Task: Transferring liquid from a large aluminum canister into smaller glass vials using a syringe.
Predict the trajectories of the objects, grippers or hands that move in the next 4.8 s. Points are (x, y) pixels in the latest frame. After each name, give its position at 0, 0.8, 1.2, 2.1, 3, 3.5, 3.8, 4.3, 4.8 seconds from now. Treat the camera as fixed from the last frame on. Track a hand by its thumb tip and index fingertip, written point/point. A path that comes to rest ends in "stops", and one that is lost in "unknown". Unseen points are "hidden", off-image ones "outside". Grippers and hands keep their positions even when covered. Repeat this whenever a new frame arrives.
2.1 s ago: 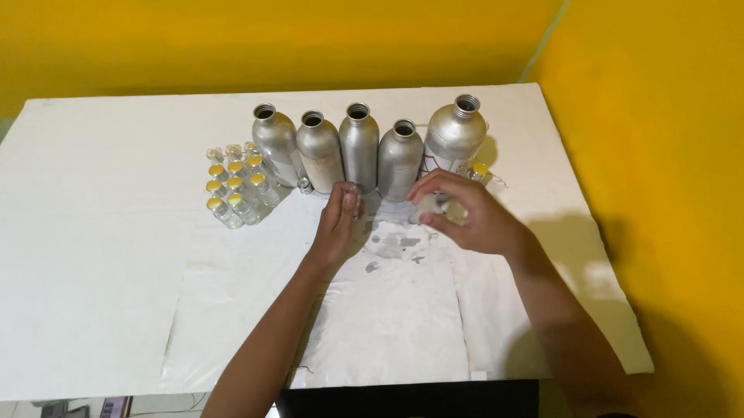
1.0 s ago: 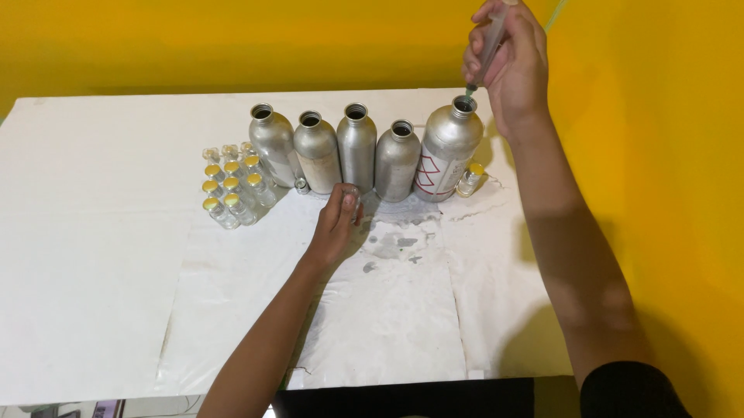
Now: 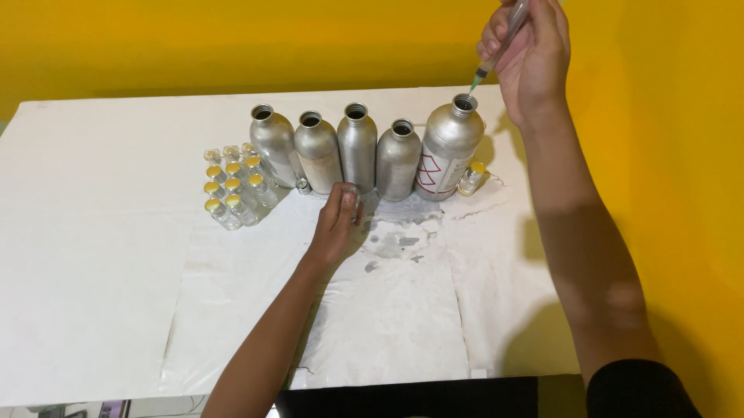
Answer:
clear syringe with green needle hub: (503, 38) (478, 60) (479, 59) (472, 60) (479, 63) (489, 58) (536, 31) (499, 152) (477, 198)
small uncapped glass vial: (353, 202) (350, 201) (351, 201) (352, 201) (355, 203) (357, 208) (359, 203) (376, 217) (381, 220)
left hand: (350, 193)/(362, 194) (348, 192)/(358, 193) (349, 193)/(360, 193) (350, 193)/(361, 195) (352, 196)/(363, 198) (355, 197)/(366, 200) (359, 199)/(367, 201) (384, 217)/(386, 209) (388, 224)/(391, 214)
right hand: outside/(510, 5) (491, 19)/(475, 29) (488, 16)/(467, 30) (485, 17)/(475, 29) (493, 14)/(478, 35) (513, 12)/(501, 19) outside (564, 139)/(511, 144) (535, 185)/(493, 208)

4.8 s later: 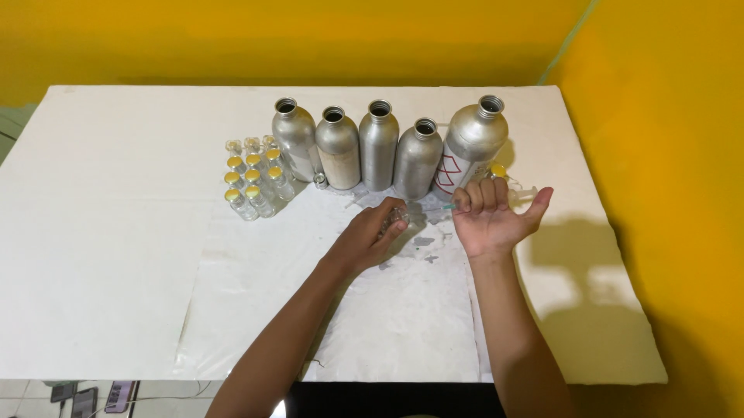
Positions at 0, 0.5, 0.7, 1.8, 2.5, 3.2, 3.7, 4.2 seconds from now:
clear syringe with green needle hub: (494, 200) (485, 203) (482, 204) (481, 206) (482, 207) (503, 186) (566, 39) (510, 58)
small uncapped glass vial: (395, 217) (398, 219) (400, 223) (404, 224) (407, 228) (404, 223) (379, 204) (377, 204)
left hand: (403, 222)/(406, 211) (406, 225)/(409, 212) (412, 230)/(412, 215) (416, 238)/(413, 215) (415, 242)/(420, 217) (408, 227)/(415, 213) (369, 198)/(392, 192) (361, 197)/(389, 190)
right hand: (555, 189)/(510, 210) (540, 189)/(499, 211) (534, 188)/(497, 212) (528, 192)/(500, 214) (528, 191)/(502, 214) (561, 181)/(525, 188) outside/(586, 13) (533, 25)/(512, 32)

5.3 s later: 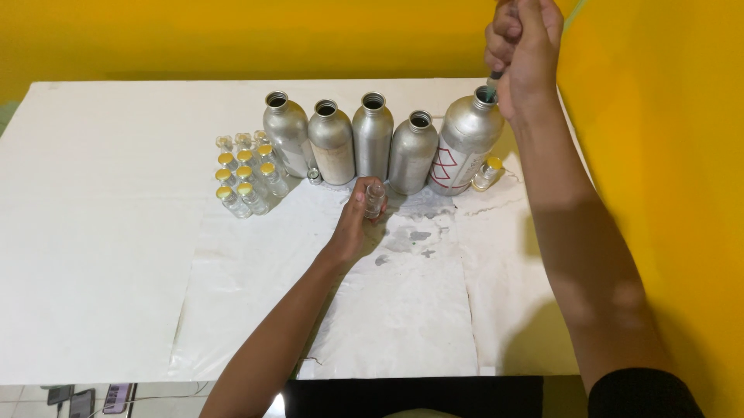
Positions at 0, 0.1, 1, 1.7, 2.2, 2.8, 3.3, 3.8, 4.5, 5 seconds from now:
clear syringe with green needle hub: (503, 49) (501, 49) (505, 48) (529, 33) (539, 98) (483, 158) (474, 167) (470, 187) stops
small uncapped glass vial: (373, 201) (375, 201) (379, 200) (381, 200) (391, 202) (394, 204) (399, 211) (400, 219) stops
left hand: (361, 191)/(387, 187) (361, 191)/(388, 188) (365, 190)/(391, 191) (374, 195)/(392, 192) (394, 205)/(402, 191) (393, 204)/(403, 192) (408, 217)/(409, 198) (415, 231)/(415, 216) (407, 225)/(415, 214) (414, 230)/(416, 211)
right hand: outside/(518, 8) outside/(506, 11) outside/(517, 9) outside (593, 83)/(561, 65) (530, 143)/(505, 139) (528, 150)/(484, 160) (525, 166)/(486, 194) (522, 168)/(488, 195) (518, 169)/(488, 195)

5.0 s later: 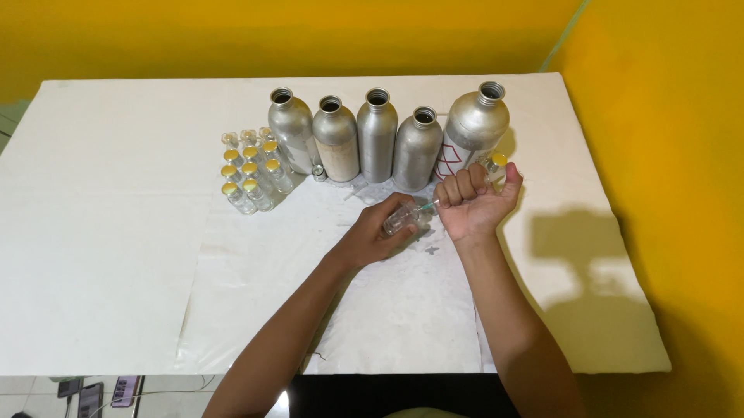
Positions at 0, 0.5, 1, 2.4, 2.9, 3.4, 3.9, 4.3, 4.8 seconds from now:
clear syringe with green needle hub: (470, 188) (470, 187) (470, 187) (468, 174) (468, 174) (467, 175) (470, 170) (552, 93) (597, 53)
small uncapped glass vial: (401, 217) (401, 219) (403, 215) (392, 208) (394, 208) (397, 208) (393, 206) stops
left hand: (414, 228)/(416, 209) (410, 225)/(419, 216) (415, 226)/(414, 202) (402, 213)/(409, 199) (410, 219)/(409, 195) (401, 212)/(411, 197) (396, 208)/(406, 198) (387, 204)/(403, 198) (380, 199)/(402, 198)
right hand: (519, 166)/(489, 192) (518, 166)/(489, 192) (519, 167)/(491, 192) (517, 154)/(488, 179) (515, 155)/(488, 179) (514, 154)/(489, 179) (520, 149)/(494, 174) (640, 81)/(570, 92) (658, 44)/(615, 31)

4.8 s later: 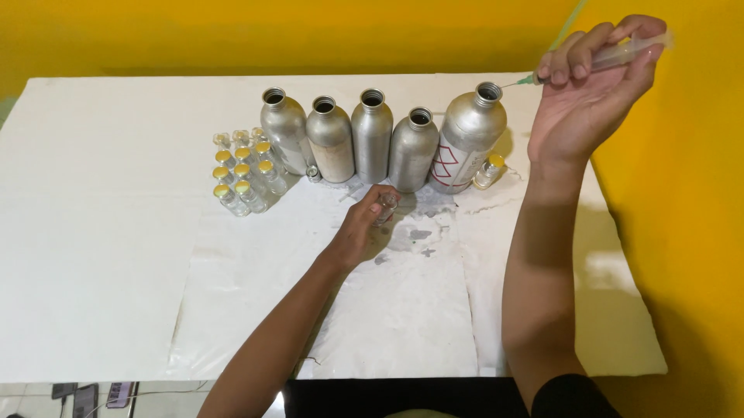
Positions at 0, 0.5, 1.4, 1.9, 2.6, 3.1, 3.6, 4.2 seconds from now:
clear syringe with green needle hub: (600, 59) (533, 59) (511, 60) (507, 53) (507, 42) (516, 34) (564, 84) (481, 169)
left hand: (377, 202)/(400, 201) (365, 189)/(389, 191) (369, 195)/(395, 202) (373, 196)/(397, 205) (373, 197)/(397, 203) (373, 197)/(396, 204) (380, 200)/(398, 202) (389, 204)/(403, 208)
right hand: (662, 52)/(618, 37) (571, 40)/(533, 37) (528, 30)/(499, 43) (524, 12)/(495, 25) outside/(495, 12) outside (646, 66)/(604, 52) (531, 152)/(503, 152)

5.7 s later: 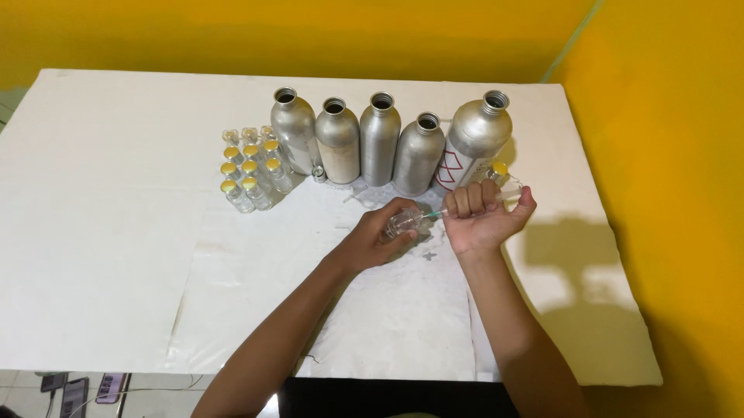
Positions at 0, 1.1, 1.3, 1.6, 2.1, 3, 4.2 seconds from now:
clear syringe with green needle hub: (479, 202) (477, 204) (478, 202) (478, 204) (477, 205) (487, 192) (527, 62)
small uncapped glass vial: (402, 223) (403, 226) (402, 225) (404, 222) (406, 226) (399, 220) (380, 199)
left hand: (416, 234)/(421, 215) (418, 239)/(419, 212) (414, 230)/(421, 217) (418, 236)/(420, 212) (418, 238)/(424, 218) (411, 230)/(415, 216) (379, 193)/(391, 188)
right hand: (534, 189)/(496, 209) (529, 190)/(497, 210) (534, 190)/(499, 211) (530, 189)/(499, 211) (528, 189)/(498, 210) (546, 179)/(509, 199) (556, 28)/(527, 35)

